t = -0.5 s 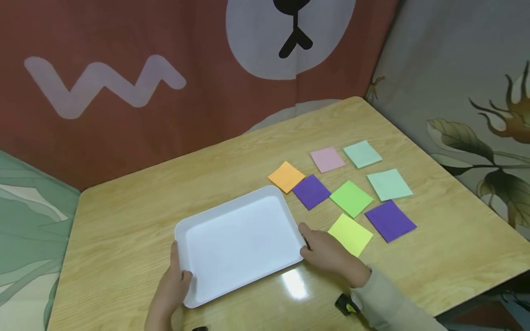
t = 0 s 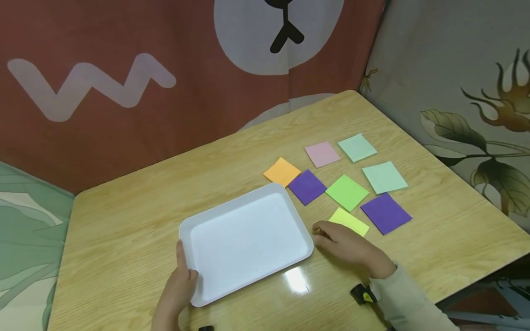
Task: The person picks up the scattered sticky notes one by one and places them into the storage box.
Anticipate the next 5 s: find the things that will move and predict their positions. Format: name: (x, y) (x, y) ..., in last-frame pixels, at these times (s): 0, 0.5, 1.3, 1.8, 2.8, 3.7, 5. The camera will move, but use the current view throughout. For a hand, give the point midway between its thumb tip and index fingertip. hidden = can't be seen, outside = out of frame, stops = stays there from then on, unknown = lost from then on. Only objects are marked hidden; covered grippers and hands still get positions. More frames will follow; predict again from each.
yellow sticky note pad: (348, 225) (348, 225) (341, 228) (336, 225) (291, 216) (268, 222) (267, 218)
right hand: (314, 236) (342, 232) (338, 232) (332, 228) (287, 220) (266, 227) (269, 223)

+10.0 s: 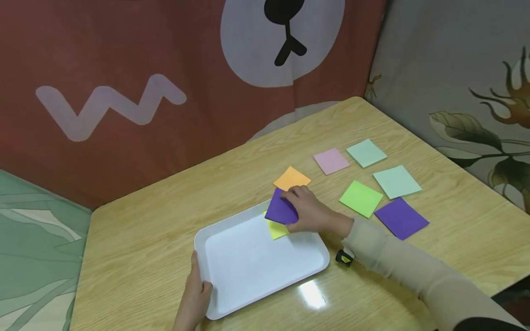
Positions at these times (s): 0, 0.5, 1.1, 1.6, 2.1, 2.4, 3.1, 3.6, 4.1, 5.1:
purple sticky note pad: (283, 208) (282, 212) (281, 222) (284, 227) (285, 226) (283, 223) stops
right hand: (286, 211) (284, 216) (282, 225) (285, 232) (284, 231) (284, 228) (285, 224) (285, 222) (287, 198) (292, 189)

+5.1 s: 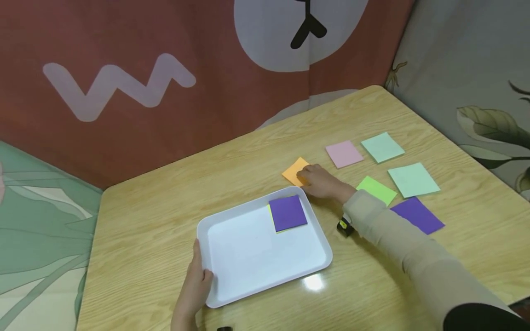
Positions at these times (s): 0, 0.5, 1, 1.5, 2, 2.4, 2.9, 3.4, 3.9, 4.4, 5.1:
orange sticky note pad: (300, 173) (299, 173) (301, 176) (307, 181) (311, 178) (312, 178) (316, 179) (317, 179) (314, 178) (309, 177) (300, 186)
right hand: (301, 182) (301, 180) (296, 181) (297, 180) (302, 177) (303, 179) (308, 179) (307, 178) (307, 176) (302, 178) (292, 190)

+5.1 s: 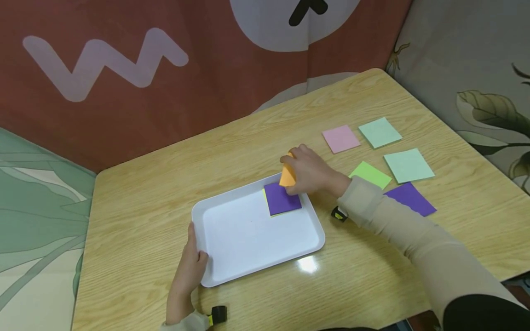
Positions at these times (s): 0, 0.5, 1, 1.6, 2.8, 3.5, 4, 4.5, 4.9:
orange sticky note pad: (295, 172) (288, 181) (283, 187) (281, 194) (282, 199) stops
right hand: (287, 176) (280, 186) (273, 192) (271, 201) (273, 206) (275, 206) stops

